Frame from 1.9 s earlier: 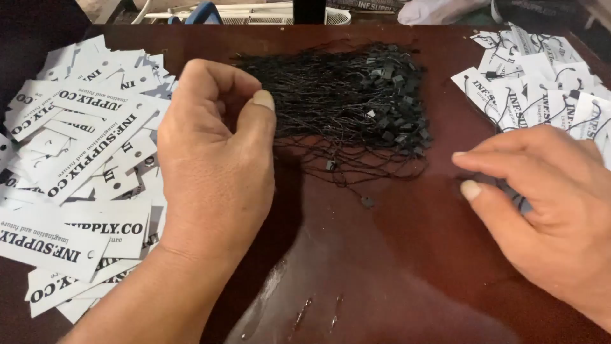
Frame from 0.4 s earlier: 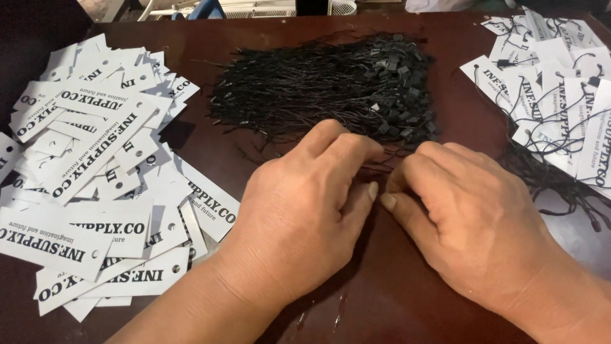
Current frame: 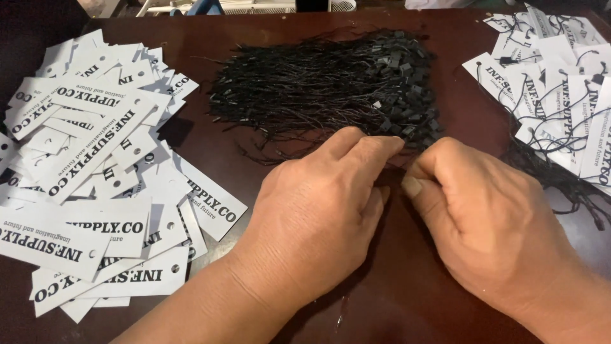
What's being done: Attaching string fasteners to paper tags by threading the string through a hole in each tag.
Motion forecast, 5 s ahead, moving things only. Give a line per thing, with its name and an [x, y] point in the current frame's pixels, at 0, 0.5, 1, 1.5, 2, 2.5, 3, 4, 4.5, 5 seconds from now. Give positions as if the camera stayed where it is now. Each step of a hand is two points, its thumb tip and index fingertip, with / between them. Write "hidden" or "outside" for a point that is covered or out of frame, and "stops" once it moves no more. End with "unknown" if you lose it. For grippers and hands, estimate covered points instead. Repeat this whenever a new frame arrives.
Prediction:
black string fastener: hidden [412, 160] [466, 154] [449, 161] [430, 169] [408, 178] [453, 141] [401, 206] [396, 216] [399, 214]
white printed paper tag: [100, 148] [100, 148] [100, 148] [100, 148] [100, 148] [100, 148] [100, 148] [100, 148] [100, 148] [128, 119]
left hand: [374, 188]/[396, 145] [363, 164]/[369, 160] [335, 136]/[334, 145] [387, 168]/[379, 188] [392, 175]/[393, 191] [396, 173]/[383, 193] [345, 147]/[349, 153] [367, 131]/[360, 73] [94, 124]/[22, 86] [134, 131]/[81, 137]
right hand: [416, 183]/[426, 190] [459, 151]/[436, 151] [517, 148]/[489, 134] [398, 212]/[397, 129] [410, 188]/[412, 141] [404, 190]/[395, 187] [487, 139]/[449, 140] [408, 192]/[416, 195] [405, 193]/[407, 199] [413, 185]/[414, 189]

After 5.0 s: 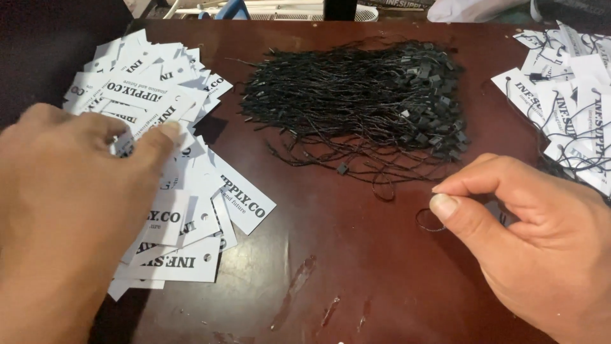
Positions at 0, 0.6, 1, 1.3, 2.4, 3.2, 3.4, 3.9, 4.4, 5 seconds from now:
black string fastener: [425, 222] [427, 221] [428, 218] [446, 210] outside hidden hidden hidden hidden hidden
white printed paper tag: [174, 115] [145, 124] [182, 131] [382, 166] [597, 166] [585, 167] [577, 171] [585, 182] [597, 262] [570, 201]
left hand: [173, 126]/[123, 129] [134, 121]/[118, 144] [156, 112]/[163, 82] [352, 152]/[363, 160] [574, 190]/outside [552, 192]/[580, 153] [550, 203]/[581, 168] [595, 207]/outside outside/[578, 186] outside/[600, 200]
right hand: [441, 194]/[442, 197] [445, 192]/[449, 195] [447, 188]/[450, 188] [469, 174]/[472, 178] outside outside outside [605, 169]/[604, 181] [585, 179]/[580, 218] [596, 203]/[580, 207]

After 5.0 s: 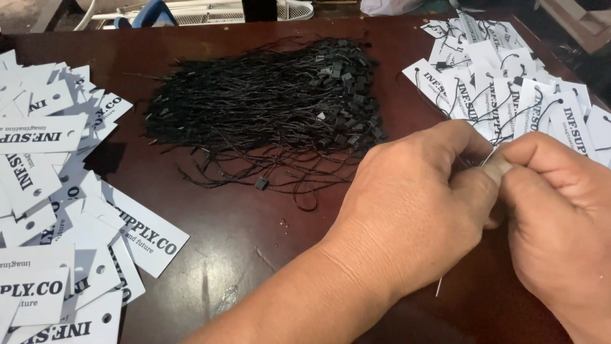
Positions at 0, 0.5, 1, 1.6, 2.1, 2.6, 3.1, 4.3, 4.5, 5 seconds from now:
black string fastener: hidden hidden hidden [470, 113] [497, 134] [509, 135] [546, 126] [508, 146] [501, 149] [501, 149]
white printed paper tag: [477, 182] [463, 226] [458, 235] [483, 181] [527, 167] [535, 149] [564, 130] [535, 140] stops
left hand: [496, 168]/[490, 184] [485, 156]/[487, 183] [466, 156]/[466, 176] [415, 86]/[442, 97] [431, 144]/[419, 153] [477, 175]/[462, 188] [482, 219]/[493, 234] [227, 143]/[247, 127] [219, 135]/[228, 116] [144, 99]/[147, 98]
right hand: [497, 182]/[484, 187] [495, 163]/[482, 173] [487, 167]/[473, 178] [506, 146]/[516, 133] [555, 142]/[576, 110] [541, 141]/[566, 104] [568, 142]/[585, 103] [458, 155]/[439, 134] [381, 189]/[366, 183] [317, 200]/[297, 182]

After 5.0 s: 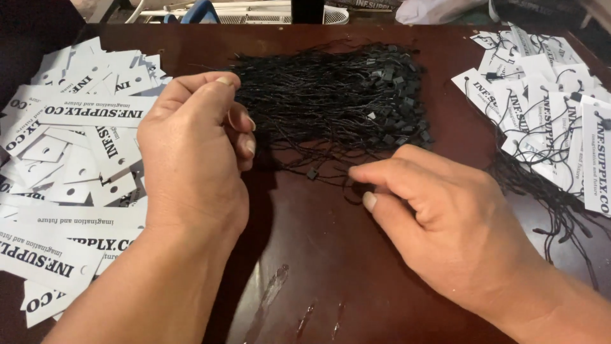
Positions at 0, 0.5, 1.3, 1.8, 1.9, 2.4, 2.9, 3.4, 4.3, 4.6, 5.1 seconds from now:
black string fastener: [348, 183] [308, 176] [387, 161] [391, 153] [395, 154] [393, 163] [398, 156] [422, 152] [458, 162] [443, 161] [420, 150]
left hand: [227, 87]/[230, 87] [236, 90]/[238, 91] [328, 122]/[337, 103] [385, 159]/[386, 159] [376, 158]/[378, 155] [386, 151]/[380, 163] [381, 152]/[380, 102] [371, 152]/[370, 153] [328, 140]/[344, 123] [363, 147]/[376, 96] [393, 136]/[395, 151]
right hand: [372, 194]/[354, 176] [330, 190]/[315, 168] [398, 154]/[405, 148] [393, 164]/[395, 152] [410, 153]/[404, 144] [385, 170]/[379, 168] [410, 165]/[415, 174] [467, 162]/[455, 186] [485, 152]/[504, 142] [460, 156]/[454, 140] [411, 141]/[419, 126]

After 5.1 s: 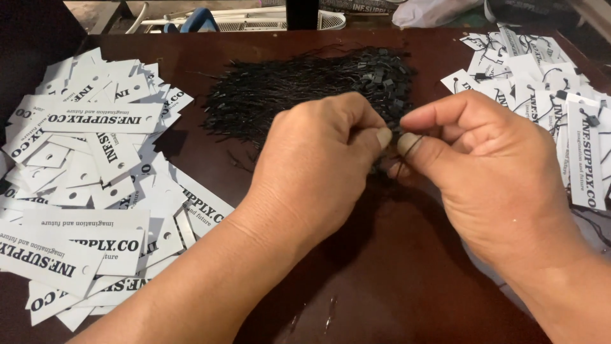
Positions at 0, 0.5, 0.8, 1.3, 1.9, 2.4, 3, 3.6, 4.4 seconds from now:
black string fastener: [405, 148] [377, 134] [387, 127] [418, 144] [468, 156] [423, 196] [408, 206] [382, 221] [375, 213]
white printed paper tag: [99, 119] [99, 119] [99, 119] [99, 119] [99, 119] [99, 119] [99, 119] [99, 119] [135, 121]
left hand: [378, 136]/[380, 150] [350, 110]/[345, 134] [378, 115]/[366, 131] [339, 138]/[337, 145] [291, 94]/[277, 105] [352, 126]/[360, 119] [415, 173]/[414, 113] [314, 103]/[322, 88] [161, 127]/[135, 119]
right hand: [397, 140]/[404, 125] [420, 144]/[392, 116] [390, 130]/[373, 124] [453, 150]/[446, 151] [521, 153]/[521, 152] [459, 198]/[444, 205] [400, 208]/[414, 212] [417, 183]/[416, 178] [434, 176]/[427, 182]

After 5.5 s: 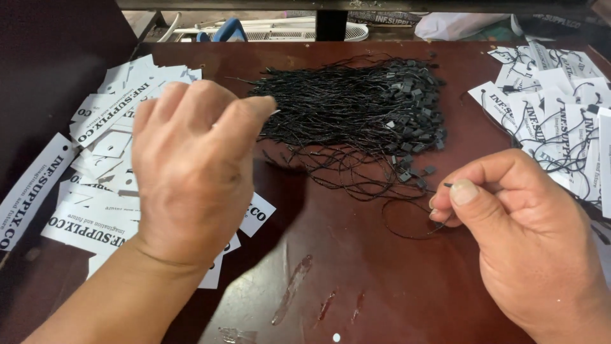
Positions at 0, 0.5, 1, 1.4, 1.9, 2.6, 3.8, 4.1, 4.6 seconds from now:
black string fastener: [409, 222] [435, 199] [452, 193] [466, 188] [469, 177] [471, 164] [549, 146] [592, 169] outside
white printed paper tag: [271, 112] [414, 170] [476, 219] [462, 205] [487, 221] [482, 209] [601, 178] outside outside
left hand: [230, 97]/[265, 107] [394, 157]/[405, 130] [426, 180]/[426, 156] [420, 188]/[431, 180] [466, 176]/[484, 174] [441, 147]/[434, 166] [485, 215]/[478, 220] [519, 255]/[513, 245] [461, 168]/[462, 168]
right hand: [456, 184]/[453, 191] [460, 179]/[458, 194] [477, 184]/[484, 193] [469, 185]/[472, 192] [480, 173]/[483, 184] [482, 181]/[483, 177] outside outside unknown

